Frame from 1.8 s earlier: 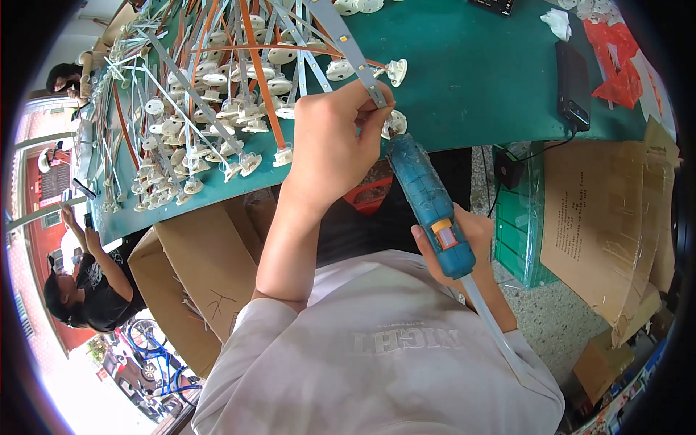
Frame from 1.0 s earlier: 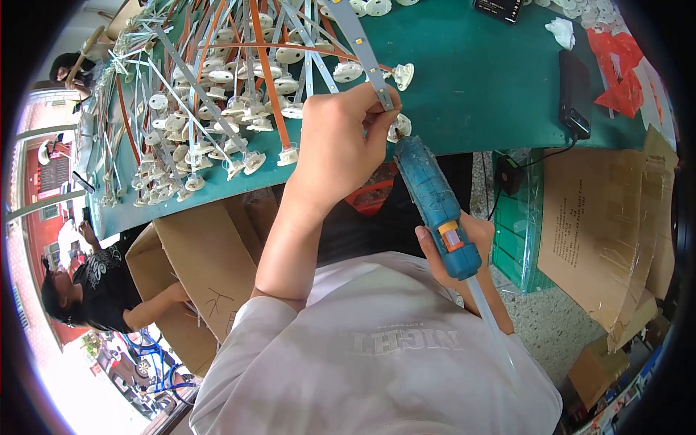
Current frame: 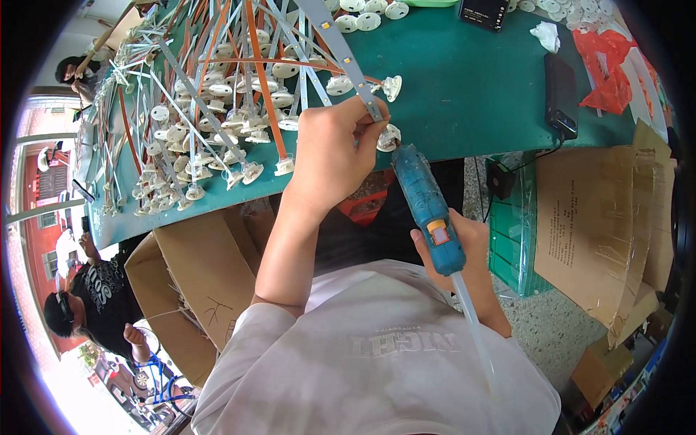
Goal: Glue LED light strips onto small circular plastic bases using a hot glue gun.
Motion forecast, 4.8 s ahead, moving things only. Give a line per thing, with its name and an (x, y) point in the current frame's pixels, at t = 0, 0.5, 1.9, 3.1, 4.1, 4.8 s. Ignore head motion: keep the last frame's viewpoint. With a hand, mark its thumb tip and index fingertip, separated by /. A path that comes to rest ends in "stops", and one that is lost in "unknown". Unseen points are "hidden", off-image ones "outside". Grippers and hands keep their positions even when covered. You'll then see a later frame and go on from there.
teal hot glue gun: (427, 207) (494, 184) (446, 228) (518, 80) (529, 150) (510, 55)
LED strip with round white base: (341, 50) (317, 45) (419, 36) (290, 58) (293, 68) (293, 68)
left hand: (384, 122)/(388, 112) (377, 107)/(373, 83) (392, 111)/(400, 85) (340, 91)/(332, 60) (259, 199)/(257, 207) (259, 235)/(258, 243)
right hand: (421, 233)/(432, 221) (483, 205)/(479, 191) (469, 241)/(483, 229) (514, 107)/(503, 87) (536, 180)/(545, 158) (530, 63)/(490, 53)

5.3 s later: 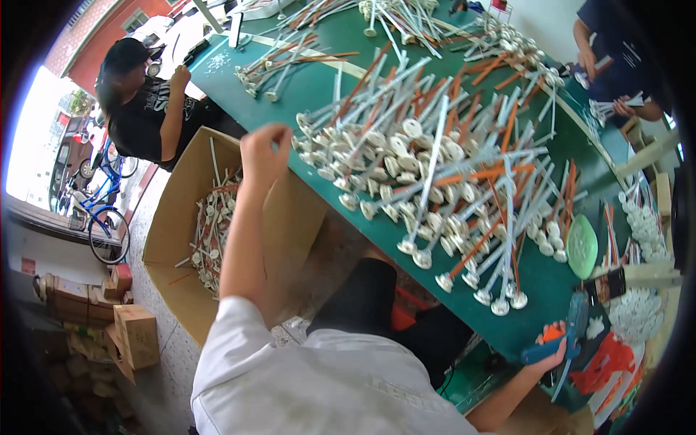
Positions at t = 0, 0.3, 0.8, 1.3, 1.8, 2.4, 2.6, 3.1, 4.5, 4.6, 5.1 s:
teal hot glue gun: (568, 332) (566, 346) (562, 337) (551, 355) (485, 377) (484, 374) (482, 375) (482, 370) (489, 365) (490, 365) (497, 368)
LED strip with round white base: hidden hidden hidden (446, 242) (534, 267) (535, 266) (536, 266) (539, 269) (543, 285) (543, 284) (551, 274)
left hand: (292, 132)/(289, 130) (281, 71)/(284, 61) (257, 47)/(252, 47) (488, 305)/(496, 302) (516, 326)/(523, 325) (516, 324)/(523, 324) (516, 325)/(523, 325) (518, 324)/(521, 324) (522, 319)/(528, 319) (522, 318)/(527, 318) (523, 318)/(535, 312)
right hand: (567, 338)/(563, 322) (561, 356)/(560, 342) (561, 345)/(559, 331) (531, 364)/(543, 348) (470, 379)/(473, 375) (467, 378)/(466, 376) (467, 378)/(465, 376) (465, 378)/(471, 377) (473, 372)/(477, 372) (475, 371)/(478, 371) (481, 376)/(487, 377)

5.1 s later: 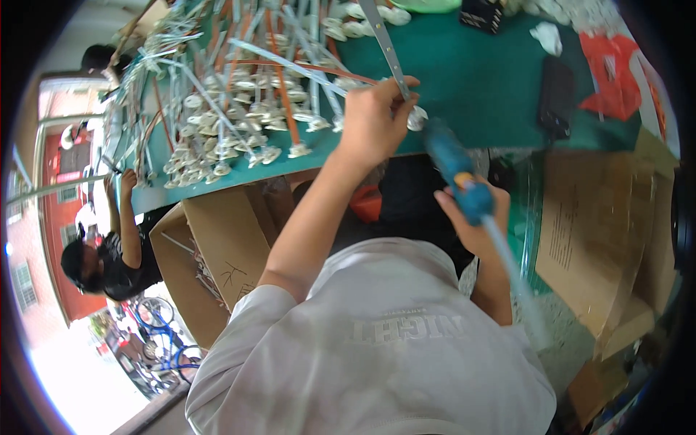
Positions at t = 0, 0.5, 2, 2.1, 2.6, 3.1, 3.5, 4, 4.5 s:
teal hot glue gun: (457, 172) (508, 167) (478, 168) (453, 179) (413, 186) (530, 90) (532, 90) (520, 91) (408, 212)
LED strip with round white base: (384, 41) (318, 66) (338, 69) stops
LED strip with round white base: hidden hidden hidden hidden hidden (140, 163) (145, 145) (135, 193) (193, 177)
left hand: (413, 101)/(416, 84) (352, 105)/(296, 75) (311, 120)/(313, 107) (287, 139)/(285, 128) (231, 163)/(227, 161) (162, 193)/(160, 193) (159, 163)/(158, 162) (148, 198)/(151, 197) (286, 166)/(281, 164)
right hand: (445, 197)/(459, 192) (492, 184)/(492, 177) (460, 189)/(464, 180) (438, 209)/(443, 195) (412, 215)/(419, 203) (539, 101)/(525, 88) (534, 95)/(522, 88) (522, 91)/(508, 83) (399, 243)/(393, 226)

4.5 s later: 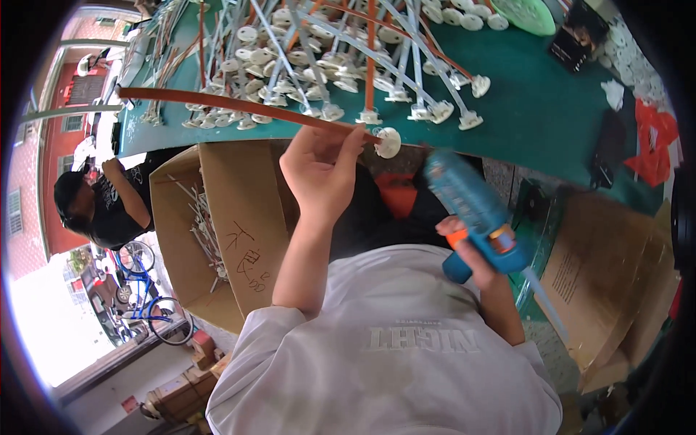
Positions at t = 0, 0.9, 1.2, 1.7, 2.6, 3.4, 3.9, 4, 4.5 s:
teal hot glue gun: (476, 215) (447, 218) (448, 217) (467, 224) (450, 229) (449, 229) (437, 224) (482, 203) (575, 127)
LED strip with round white base: (250, 107) (252, 109) (249, 111) (244, 94) (229, 132) (233, 126) (218, 117) (229, 102) (241, 36)
left hand: (363, 129)/(356, 125) (376, 134)/(362, 132) (372, 133)/(365, 127) (348, 138)/(351, 120) (358, 152)/(367, 134) (369, 154)/(379, 136) (318, 124)/(316, 108) (253, 100)/(248, 86) (243, 57)/(242, 60)
right hand: (459, 244)/(458, 225) (431, 246)/(438, 242) (431, 244)/(439, 236) (449, 252)/(448, 237) (433, 260)/(447, 258) (431, 262)/(446, 250) (438, 256)/(447, 242) (465, 237)/(466, 215) (576, 132)/(565, 124)

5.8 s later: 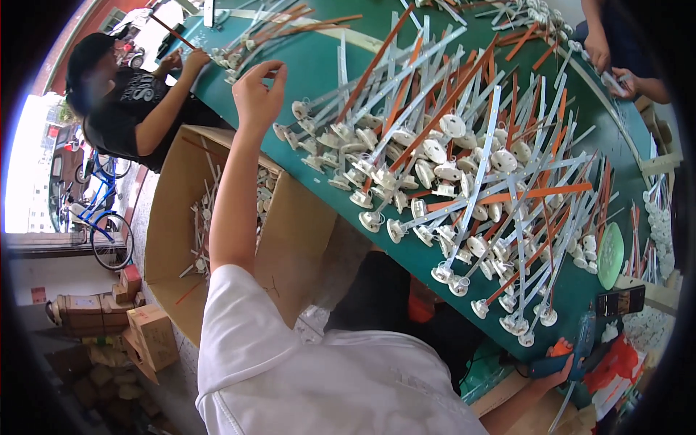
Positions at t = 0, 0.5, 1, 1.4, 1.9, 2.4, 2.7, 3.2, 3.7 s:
LED strip with round white base: (435, 122) (425, 115) (402, 98) (329, 79) (357, 158) (352, 178) (367, 178) (426, 111) (444, 150)
left hand: (286, 68)/(284, 68) (409, 155)/(399, 146) (395, 137)/(392, 132) (397, 193)/(389, 166) (419, 246)/(421, 241) (420, 246)/(423, 242) (419, 242)/(420, 237) (410, 156)/(409, 136) (394, 159)/(386, 146)
right hand: (574, 355)/(572, 345) (573, 356)/(571, 344) (569, 347)/(568, 334) (570, 344)/(568, 332) (574, 345)/(573, 331) (574, 344)/(573, 330) (574, 341)/(572, 330) stops

